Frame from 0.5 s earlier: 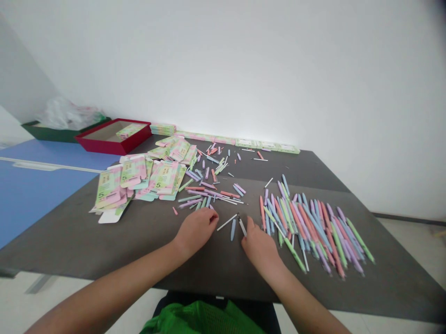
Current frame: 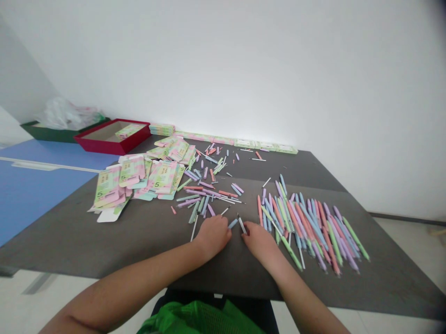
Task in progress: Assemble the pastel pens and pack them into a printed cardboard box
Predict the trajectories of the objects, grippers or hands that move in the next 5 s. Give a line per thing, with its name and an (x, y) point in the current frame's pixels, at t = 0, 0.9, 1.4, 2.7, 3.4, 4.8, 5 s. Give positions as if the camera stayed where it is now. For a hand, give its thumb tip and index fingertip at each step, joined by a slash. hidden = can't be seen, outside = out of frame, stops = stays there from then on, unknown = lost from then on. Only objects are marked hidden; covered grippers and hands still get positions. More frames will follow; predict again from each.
blue pen barrel: (233, 224) (230, 234) (226, 221) (209, 195) (205, 204) (192, 193) (192, 193)
white pen refill: (242, 225) (243, 231) (223, 235) stops
white pen refill: (243, 225) (247, 230) (232, 232) stops
left hand: (229, 228)/(226, 230) (227, 235)/(225, 232) (222, 227)/(221, 225) (211, 199)/(213, 199) (218, 207)/(221, 206) (201, 193)/(203, 196) (201, 193)/(203, 196)
right hand: (245, 235)/(242, 230) (241, 226)/(242, 235) (243, 225)/(244, 219) (229, 195)/(229, 200) (214, 207)/(215, 210) (214, 182)/(215, 180) (219, 178)/(220, 177)

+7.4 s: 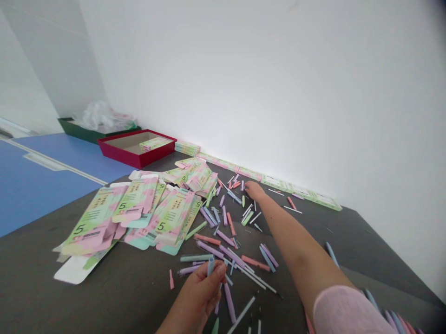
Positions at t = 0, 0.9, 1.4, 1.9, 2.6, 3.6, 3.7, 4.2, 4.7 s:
blue pen barrel: (210, 267) (204, 259) (263, 322) (256, 314) outside (267, 302) (266, 301) outside (276, 323)
left hand: (226, 266)/(224, 274) (220, 259)/(220, 260) outside/(287, 333) (287, 333)/(275, 316) outside (282, 327)/(282, 304) (280, 325)/(281, 305) outside outside/(290, 321)
right hand: (243, 189)/(243, 185) (255, 199)/(249, 204) outside outside outside/(298, 330) outside/(311, 333) outside/(310, 331) outside outside

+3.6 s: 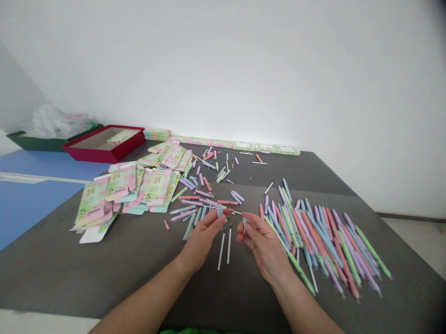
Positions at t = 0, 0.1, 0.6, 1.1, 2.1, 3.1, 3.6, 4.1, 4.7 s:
blue pen barrel: (220, 212) (220, 212) (232, 227) (225, 220) (238, 230) (249, 215) (248, 218) (235, 229) (234, 228)
white pen refill: (221, 250) (221, 250) (221, 250) (221, 250) (221, 250) (221, 250) (221, 230) (219, 212) (219, 212)
small blue pen clicker: (245, 225) (246, 224) (254, 222) (253, 223) hidden hidden hidden hidden hidden
left hand: (226, 218)/(230, 211) (226, 218)/(231, 212) (232, 231)/(238, 220) (232, 227)/(234, 217) (240, 240)/(241, 241) (220, 224)/(220, 227) (217, 235)/(217, 240) (218, 205)/(217, 210) (219, 208)/(218, 208)
right hand: (248, 225)/(244, 217) (248, 225)/(244, 217) (255, 223)/(256, 214) (255, 223)/(256, 215) (245, 230)/(238, 223) (247, 223)/(241, 215) (245, 225)/(240, 221) (234, 234)/(227, 233) (233, 233)/(227, 231)

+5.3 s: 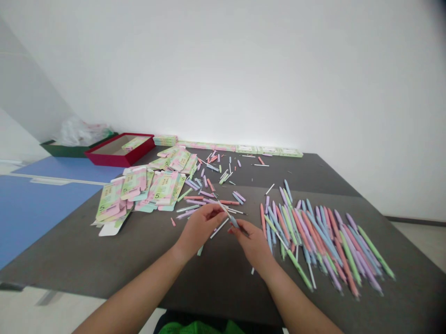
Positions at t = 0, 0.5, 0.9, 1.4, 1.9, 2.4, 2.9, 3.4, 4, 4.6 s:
blue pen barrel: (235, 224) (236, 223) (238, 222) (242, 223) (250, 218) (254, 216) (250, 219) (249, 221) (256, 218) (269, 215)
white pen refill: (224, 209) (233, 201) (233, 203) (235, 206) (251, 202) (254, 198) (243, 202) (240, 206) (257, 193) (277, 188)
left hand: (228, 215)/(227, 217) (233, 211)/(232, 217) (234, 212)/(233, 219) (237, 215)/(236, 220) (230, 191)/(232, 190) (226, 185)/(226, 187) (224, 196)/(223, 197) (226, 200)/(225, 202) (229, 187)/(232, 185) (225, 188)/(228, 187)
right hand: (233, 228)/(228, 227) (235, 228)/(229, 229) (237, 225)/(233, 229) (239, 223)/(234, 220) (248, 217)/(243, 225) (251, 213)/(247, 220) (248, 218)/(243, 221) (246, 220)/(243, 223) (255, 211)/(247, 218) (272, 206)/(262, 209)

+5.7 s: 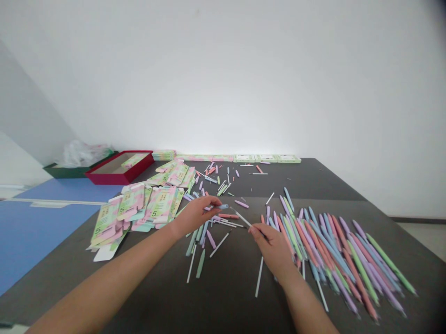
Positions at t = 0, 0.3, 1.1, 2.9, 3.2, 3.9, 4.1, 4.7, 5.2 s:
blue pen barrel: (258, 232) (258, 232) (241, 230) (295, 194) stops
blue pen tip section: (224, 206) (225, 210) (225, 219) (290, 187) stops
left hand: (220, 209)/(221, 207) (220, 211)/(222, 210) (238, 227)/(236, 225) (236, 237)/(239, 248) (235, 236)/(238, 246) (236, 238)/(242, 247) (235, 239)/(242, 246) (234, 239)/(243, 246) (219, 225)/(226, 226)
right hand: (253, 228)/(248, 234) (254, 230)/(250, 232) (246, 238)/(236, 226) (294, 194)/(298, 191) (296, 192)/(299, 189) unknown

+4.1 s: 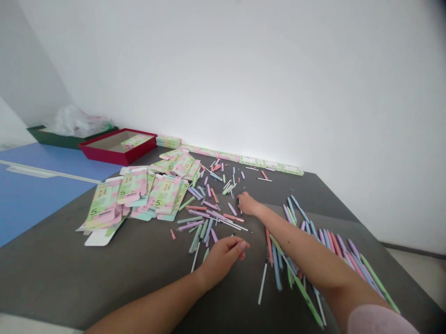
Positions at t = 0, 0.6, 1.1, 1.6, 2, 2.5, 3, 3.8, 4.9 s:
purple pen barrel: (240, 207) hidden hidden (230, 210) (229, 209) (241, 216) (261, 229) (265, 240) (274, 191)
left hand: (245, 242)/(250, 250) (243, 242)/(250, 250) (229, 225)/(234, 228) (190, 192)/(193, 191) (199, 200)/(200, 201) (216, 201)/(217, 201) (211, 199)/(212, 192) (207, 238)/(212, 237) (248, 262)/(248, 263)
right hand: (234, 203)/(235, 199) (209, 189)/(211, 186) (209, 188)/(212, 187) (226, 202)/(231, 207) (231, 205)/(238, 211) (239, 214)/(237, 211) (257, 229)/(251, 224) (262, 239)/(254, 236) (267, 190)/(268, 189)

